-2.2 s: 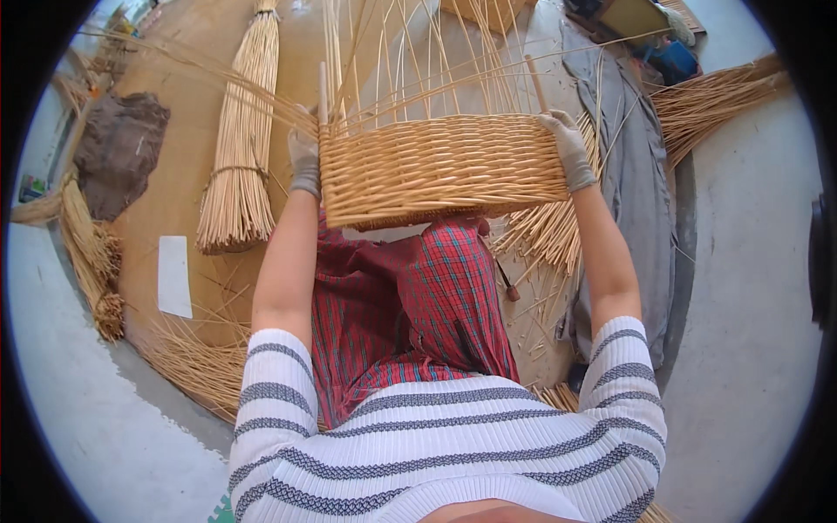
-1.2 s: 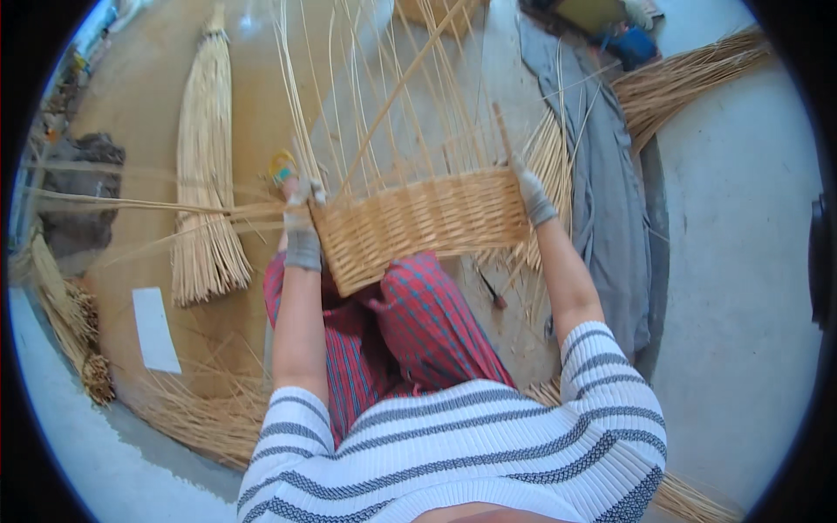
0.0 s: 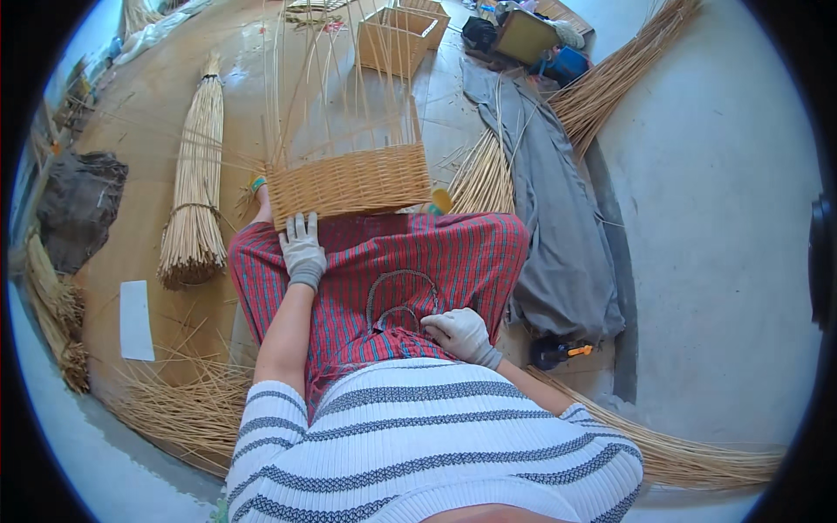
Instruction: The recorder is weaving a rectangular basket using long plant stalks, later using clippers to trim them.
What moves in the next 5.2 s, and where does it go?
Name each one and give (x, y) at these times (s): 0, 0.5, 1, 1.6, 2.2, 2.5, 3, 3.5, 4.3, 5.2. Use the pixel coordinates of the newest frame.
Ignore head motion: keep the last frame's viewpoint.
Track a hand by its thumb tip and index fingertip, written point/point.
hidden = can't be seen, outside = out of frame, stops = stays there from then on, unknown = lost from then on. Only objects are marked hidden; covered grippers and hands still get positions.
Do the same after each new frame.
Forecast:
rectangular wicker basket: (351, 183) (346, 209) (344, 203) (348, 213) stops
small tape measure: (439, 338) (439, 338) (439, 338) (449, 346) (393, 283) (385, 279) (351, 146) (446, 134) (472, 171) hidden
left hand: (323, 249)/(311, 212) (310, 270)/(306, 252) (331, 189)/(323, 191) (333, 196)/(327, 202) (383, 271)/(390, 272) (318, 270)/(319, 275) (258, 162)/(240, 151) (251, 163)/(257, 157) (240, 217)/(241, 209) (273, 234)/(265, 230)
right hand: (428, 329)/(428, 322) (383, 283)/(378, 276) (377, 227)/(374, 185) (450, 339)/(432, 326) (391, 260)/(382, 256) (383, 278)/(379, 270) (342, 136)/(350, 141) (430, 135)/(439, 135) (453, 173)/(456, 173) (249, 247)/(237, 238)

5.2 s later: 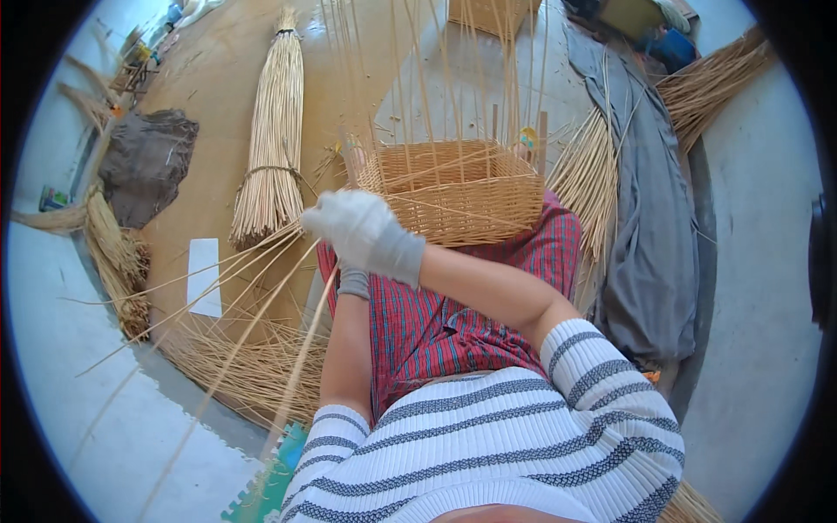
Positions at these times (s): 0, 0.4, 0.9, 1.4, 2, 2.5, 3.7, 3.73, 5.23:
left hand: (359, 212)/(351, 206) (367, 225)/(353, 216) (436, 265)/(434, 259) (419, 233)/(402, 185) (445, 216)/(445, 175) (463, 184)/(455, 172) (480, 197)/(469, 184) (471, 201)/(460, 183) (376, 199)/(369, 180)
right hand: (331, 242)/(317, 231) (353, 217)/(348, 208) (484, 205)/(481, 199) (444, 137)/(443, 132) (466, 141)/(467, 121) (529, 158)/(524, 151) (526, 192)/(536, 166) (517, 192)/(527, 165) (440, 152)/(446, 146)

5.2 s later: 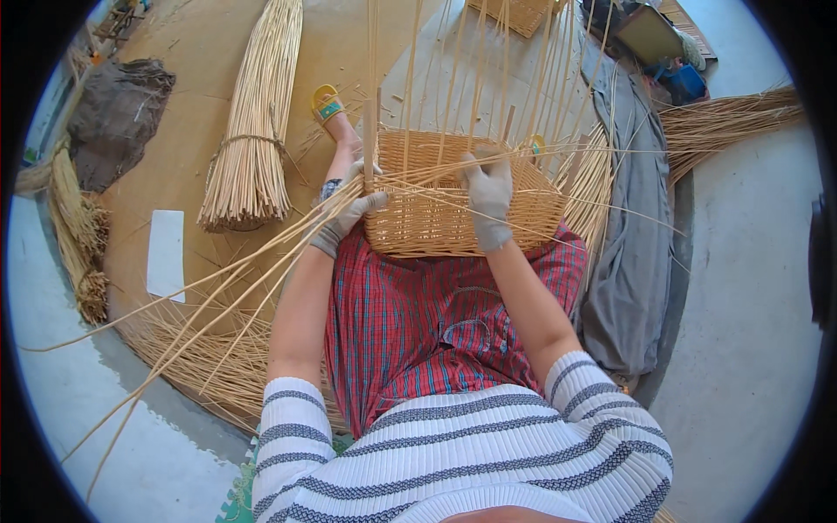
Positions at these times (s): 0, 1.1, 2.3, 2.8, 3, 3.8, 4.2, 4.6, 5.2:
rectangular wicker basket: (455, 194) (461, 204) (467, 198) (470, 198) (468, 196) (469, 197) (462, 201) (476, 199) (492, 202)
left hand: (387, 198)/(379, 173) (376, 193)/(368, 163) (440, 192)/(423, 181) (450, 195)/(442, 165) (438, 215)/(448, 185) (483, 206)/(493, 182) (507, 161)/(480, 175) (526, 192)/(525, 163) (465, 216)/(467, 205)
right hand: (467, 156)/(474, 150) (430, 188)/(431, 185) (502, 200)/(503, 183) (510, 191)/(506, 185) (499, 158)/(499, 147) (557, 162)/(559, 149) (567, 197)/(562, 192) (566, 168)/(573, 154) (510, 264)/(505, 253)

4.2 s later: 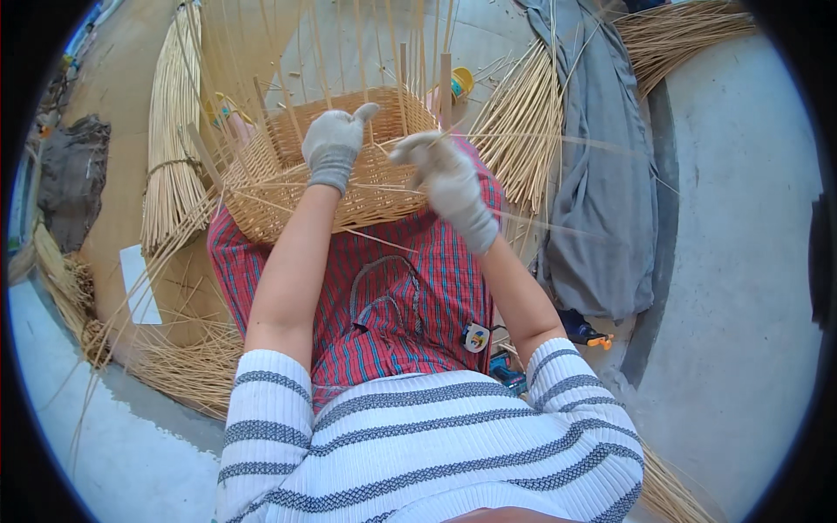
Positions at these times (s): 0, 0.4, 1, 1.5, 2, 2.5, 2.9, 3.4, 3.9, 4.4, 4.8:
rectangular wicker basket: (333, 167) (343, 162) (310, 171) (317, 175) (316, 169) (319, 171) (317, 174) (334, 172) (310, 182) (311, 177) (317, 170)
left hand: (372, 108)/(354, 132) (409, 135)/(402, 103) (287, 196)/(280, 185) (270, 225)/(266, 214) (295, 219)/(277, 190) (323, 219)/(302, 174) (335, 200)/(345, 161) (390, 191)/(400, 145) (230, 226)/(221, 222) (247, 223)/(239, 211) (252, 210)/(251, 186)
right hand: (438, 129)/(431, 124) (452, 94)/(458, 74) (369, 231)/(358, 220) (342, 187)/(340, 184) (336, 149)/(345, 140) (360, 133)/(368, 102) (411, 112)/(420, 87) (481, 152)/(484, 135) (304, 223)/(301, 182) (240, 282)/(223, 268) (321, 233)/(309, 225)

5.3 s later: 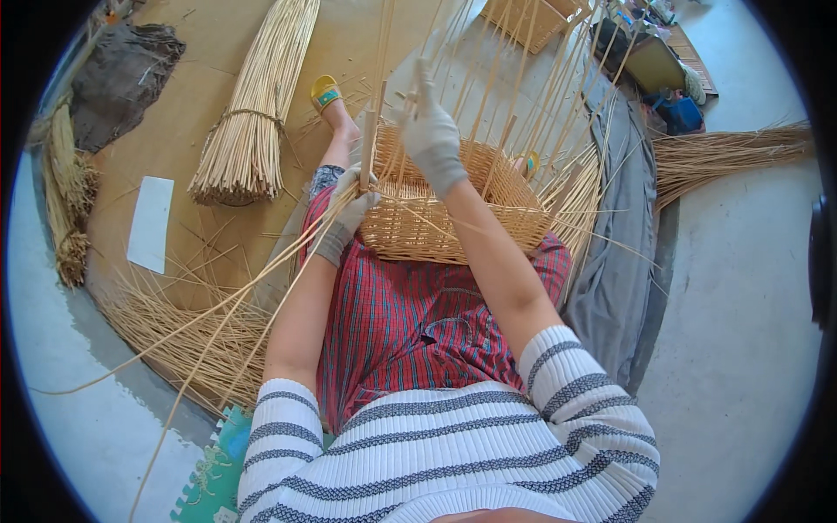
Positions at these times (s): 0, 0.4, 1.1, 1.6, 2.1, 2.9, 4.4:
left hand: (378, 198)/(373, 181) (365, 207)/(347, 189) (427, 219)/(450, 190) (498, 229)/(523, 200) (502, 238)/(516, 217) (391, 231)/(396, 198) (494, 232)/(512, 198)
right hand: (409, 117)/(423, 81) (453, 238)/(446, 234) (523, 197)/(526, 183) (560, 214)/(560, 208) (580, 225)/(588, 213) (522, 219)/(510, 216) (546, 169)/(561, 147)

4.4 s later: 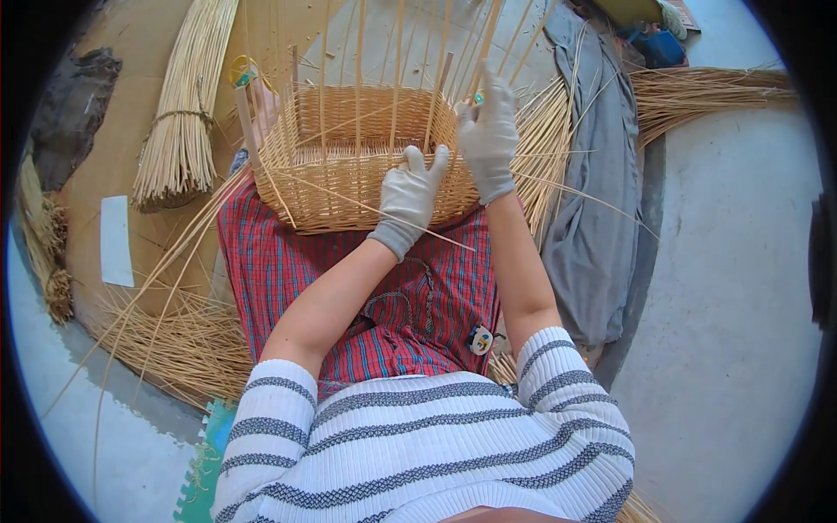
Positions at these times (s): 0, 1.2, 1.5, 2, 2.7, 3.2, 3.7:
left hand: (428, 187)/(442, 144) (281, 184)/(276, 159) (277, 176)/(276, 159) (284, 174)/(277, 158) (341, 193)/(340, 147) (384, 180)/(405, 143) (451, 185)/(462, 137)
right hand: (473, 104)/(487, 75) (350, 174)/(342, 176) (358, 188)/(357, 182) (332, 92)/(331, 66) (386, 96)/(397, 76) (460, 123)/(472, 109) (492, 141)/(487, 137)

